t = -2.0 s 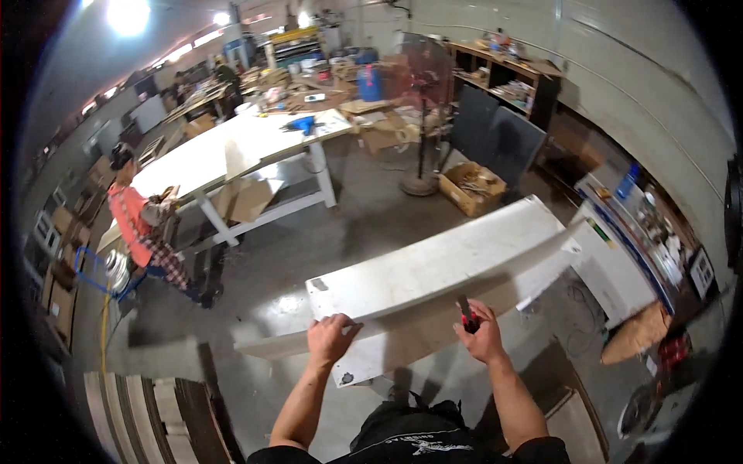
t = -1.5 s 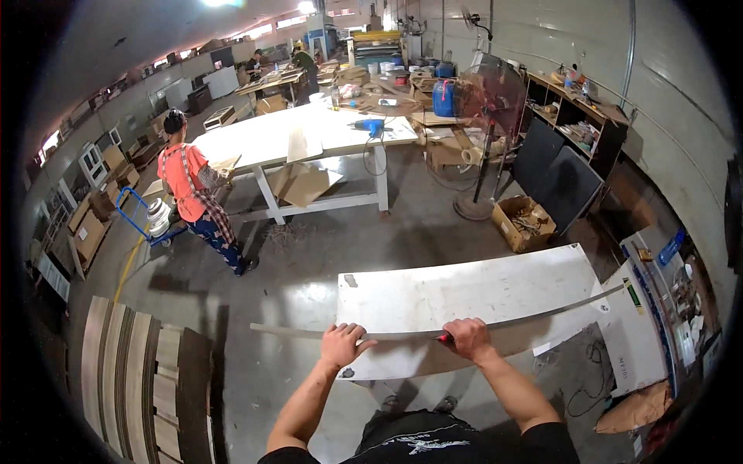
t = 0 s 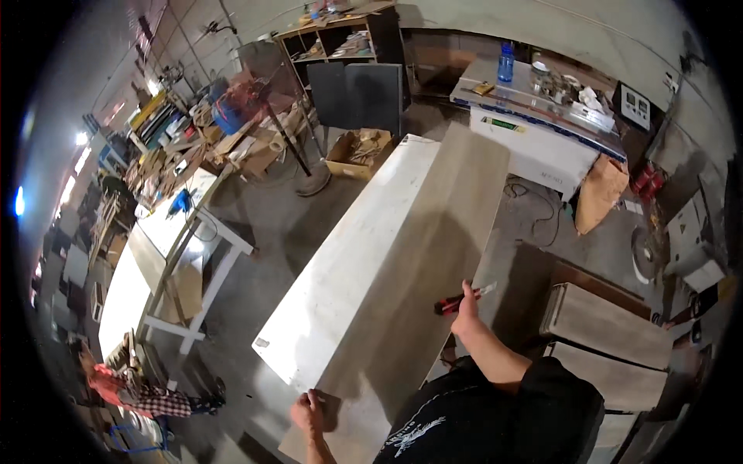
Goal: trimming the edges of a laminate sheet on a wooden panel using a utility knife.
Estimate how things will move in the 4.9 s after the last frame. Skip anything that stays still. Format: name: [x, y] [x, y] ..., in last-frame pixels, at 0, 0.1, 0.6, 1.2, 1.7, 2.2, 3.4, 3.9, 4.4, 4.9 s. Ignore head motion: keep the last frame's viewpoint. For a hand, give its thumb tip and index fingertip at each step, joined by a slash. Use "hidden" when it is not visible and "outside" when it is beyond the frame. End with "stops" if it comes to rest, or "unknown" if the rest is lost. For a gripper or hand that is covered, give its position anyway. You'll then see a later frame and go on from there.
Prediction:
long grey-brown laminated wood panel: [416, 273] [408, 293] [402, 268] [387, 310] [384, 308] [384, 294] [374, 305] [359, 343] [351, 344] [349, 346]
red and black utility knife: [457, 302] [450, 313] [444, 277] [451, 360] [447, 392] [411, 456] [362, 418] [346, 429] [327, 443] [329, 443]
left hand: [312, 390]/[315, 397] [312, 390]/[315, 400] [310, 348]/[310, 357] [318, 395]/[293, 396] [307, 387]/[287, 389] [309, 379]/[288, 377] [315, 373]/[313, 355] [309, 377]/[308, 360] stops
right hand: [467, 277]/[455, 284] [460, 292]/[451, 301] [452, 253]/[442, 262] [438, 348]/[438, 355] [443, 383]/[441, 381] [407, 454]/[405, 448] [356, 415]/[360, 411] [341, 423]/[346, 418] [324, 444]/[330, 444] [327, 445]/[333, 446]

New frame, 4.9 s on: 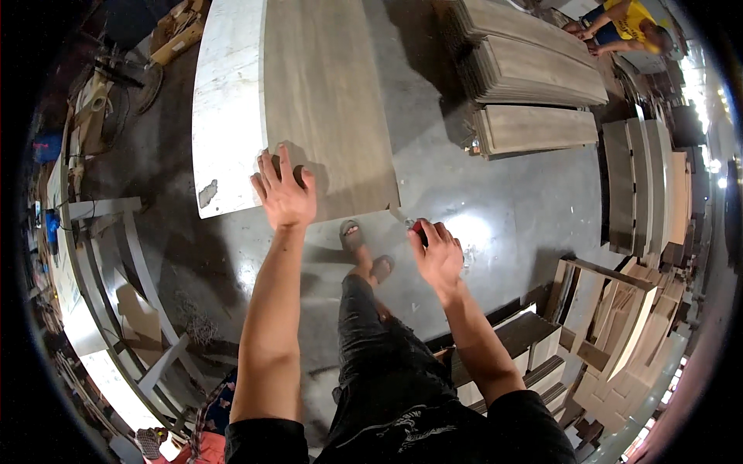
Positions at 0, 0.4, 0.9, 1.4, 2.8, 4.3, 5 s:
long grey-brown laminated wood panel: [322, 64] [324, 61] [320, 64] [319, 61] [318, 39] [315, 42] outside
red and black utility knife: [413, 226] [403, 171] [409, 225] [410, 216] [389, 88] outside outside
left hand: [302, 169]/[281, 144] [307, 171]/[281, 143] [307, 171]/[282, 145] [304, 170]/[280, 144] [312, 185]/[286, 153] [276, 191]/[276, 188] outside
right hand: [415, 231]/[420, 225] [401, 172]/[408, 170] [394, 224]/[409, 215] [407, 215]/[403, 211] [383, 87]/[390, 89] outside outside

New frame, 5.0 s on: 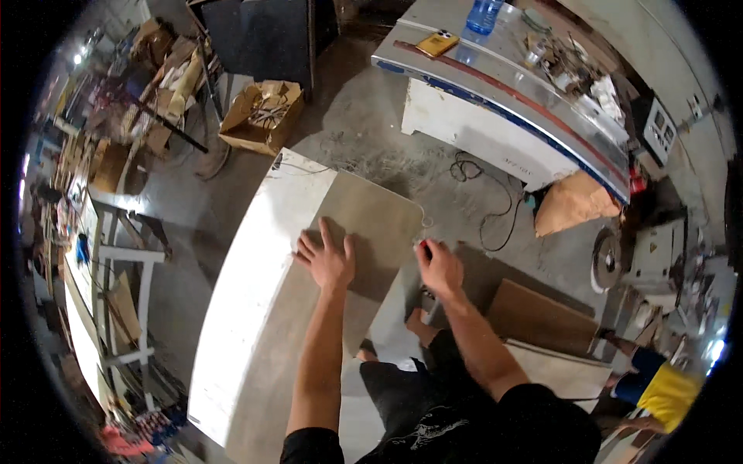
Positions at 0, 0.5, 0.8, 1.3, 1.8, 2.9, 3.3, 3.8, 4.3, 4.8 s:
long grey-brown laminated wood panel: [319, 307] [321, 303] [318, 301] [317, 302] [320, 304] [316, 272] [312, 278] [312, 265] [310, 261] [316, 265]
red and black utility knife: [424, 247] [440, 220] [441, 225] [431, 205] [338, 146] [364, 142] [358, 139] [393, 142] [372, 124] [409, 143]
left hand: [342, 242]/[317, 223] [345, 235]/[322, 215] [344, 235]/[321, 216] [345, 237]/[322, 216] [351, 236]/[325, 215] [333, 202]/[312, 194] stops
right hand: [420, 246]/[427, 241] [438, 222]/[442, 216] [441, 228]/[442, 218] [429, 208]/[426, 194] [338, 148]/[342, 142] [350, 148]/[355, 153] [327, 129]/[332, 136] [376, 176]/[380, 170] [345, 161]/[354, 154] [350, 155]/[336, 155]

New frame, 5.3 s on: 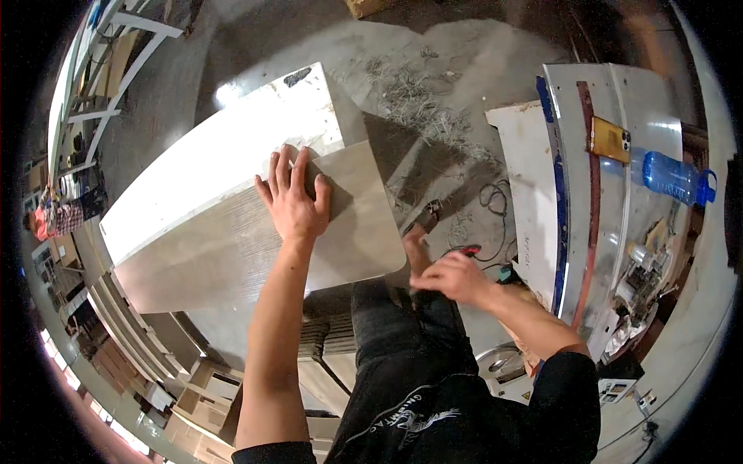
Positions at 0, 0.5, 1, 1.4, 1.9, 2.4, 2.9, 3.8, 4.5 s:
long grey-brown laminated wood panel: [250, 249] [253, 253] [268, 265] [292, 268] [284, 260] [278, 246] [286, 249] [274, 248] [233, 260]
red and black utility knife: [462, 253] [451, 204] [450, 252] [448, 284] [461, 286] [461, 286] [432, 301] [332, 321] hidden
left hand: [320, 177]/[304, 148] [319, 171]/[306, 144] [338, 198]/[328, 160] [334, 192]/[327, 156] [342, 190]/[332, 153] [344, 193]/[335, 157] [345, 191]/[334, 154] [351, 197]/[339, 157] [189, 272]/[196, 258]
right hand: [432, 274]/[412, 270] [411, 229]/[390, 225] [423, 283]/[419, 269] [406, 283]/[390, 270] [412, 272]/[399, 256] [421, 274]/[405, 257] [405, 272]/[404, 260] [312, 294]/[311, 285] [309, 294]/[312, 288]

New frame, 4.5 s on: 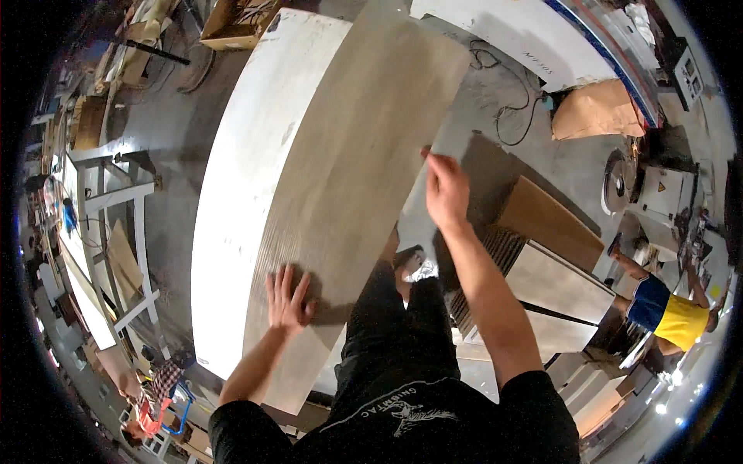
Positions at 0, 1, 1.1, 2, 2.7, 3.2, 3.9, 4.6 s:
long grey-brown laminated wood panel: [337, 191] [304, 309] [297, 310] [277, 356] [279, 355] [284, 355] [294, 346] [312, 320]
red and black utility knife: hidden hidden hidden [341, 395] [340, 401] [329, 416] [376, 414] [434, 385]
left hand: [310, 301]/[306, 272] [296, 324]/[296, 308] [295, 324]/[295, 307] [278, 376]/[276, 367] [276, 374]/[274, 366] [281, 374]/[275, 365] [340, 410]/[340, 400] [324, 367]/[323, 360]
right hand: [431, 166]/[427, 154] [338, 349]/[331, 343] [348, 332]/[341, 325] [318, 383]/[309, 380] [315, 394]/[306, 390] [305, 411]/[297, 408] [381, 402]/[377, 398] [441, 382]/[435, 373]

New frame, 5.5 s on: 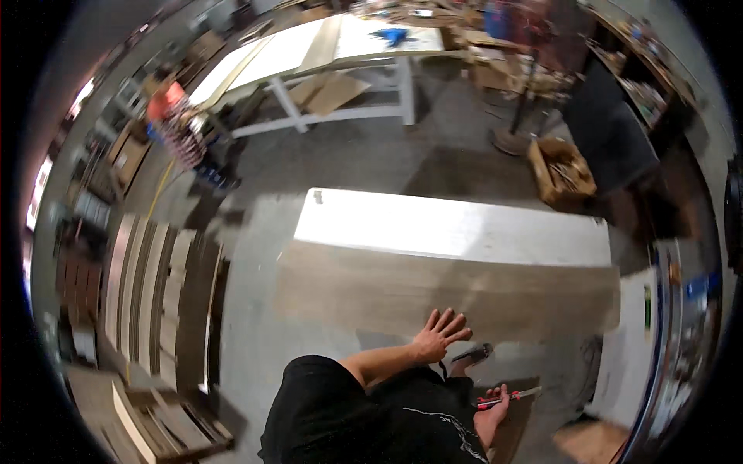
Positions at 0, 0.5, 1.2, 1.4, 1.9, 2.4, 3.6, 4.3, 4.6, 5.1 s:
long grey-brown laminated wood panel: [453, 297] [454, 289] [451, 280] [461, 291] [485, 364] [427, 374] [87, 374] [136, 333] [145, 308] [156, 285]
red and black utility knife: [499, 399] [558, 344] [580, 343] [594, 334] [547, 382] [553, 308] [147, 291] [206, 229] [189, 206] [178, 193]
left hand: [447, 347]/[471, 325] [472, 346]/[477, 308] [486, 319]/[489, 309] [489, 311]/[492, 299] [497, 383]/[494, 374] [424, 422]/[419, 404] [130, 411]/[132, 407] [132, 349]/[136, 345] [144, 330]/[150, 324] [158, 312]/[167, 308]
right hand: [508, 388]/[505, 388] [565, 330]/[554, 331] [589, 321]/[582, 320] [603, 322]/[600, 314] [542, 380]/[548, 373] [567, 291]/[554, 290] [144, 294]/[146, 298] [198, 227]/[204, 228] [184, 206]/[189, 209] [173, 194]/[178, 195]

